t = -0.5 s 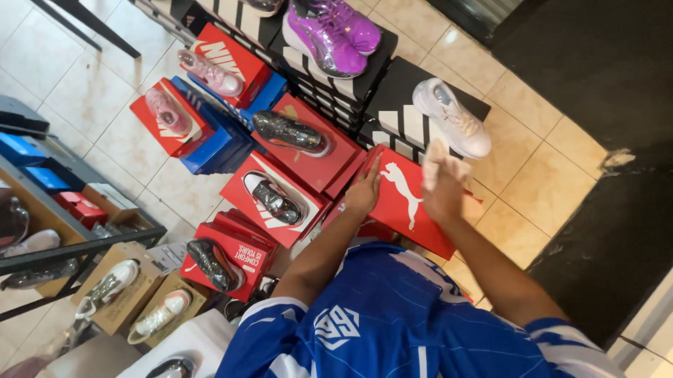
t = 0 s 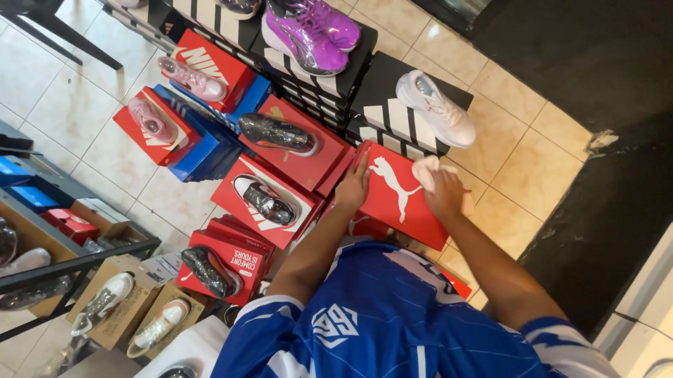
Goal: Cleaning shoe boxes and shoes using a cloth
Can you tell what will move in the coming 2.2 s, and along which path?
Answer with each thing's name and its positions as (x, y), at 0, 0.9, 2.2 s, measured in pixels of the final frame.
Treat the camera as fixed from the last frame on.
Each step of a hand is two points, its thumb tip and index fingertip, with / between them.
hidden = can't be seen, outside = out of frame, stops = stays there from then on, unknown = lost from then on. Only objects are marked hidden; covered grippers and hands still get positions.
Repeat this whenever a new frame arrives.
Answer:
pale pink cloth: (429, 171) (391, 164) (448, 207)
right hand: (423, 189)/(426, 174) (382, 135)/(390, 136) (441, 191)/(458, 176)

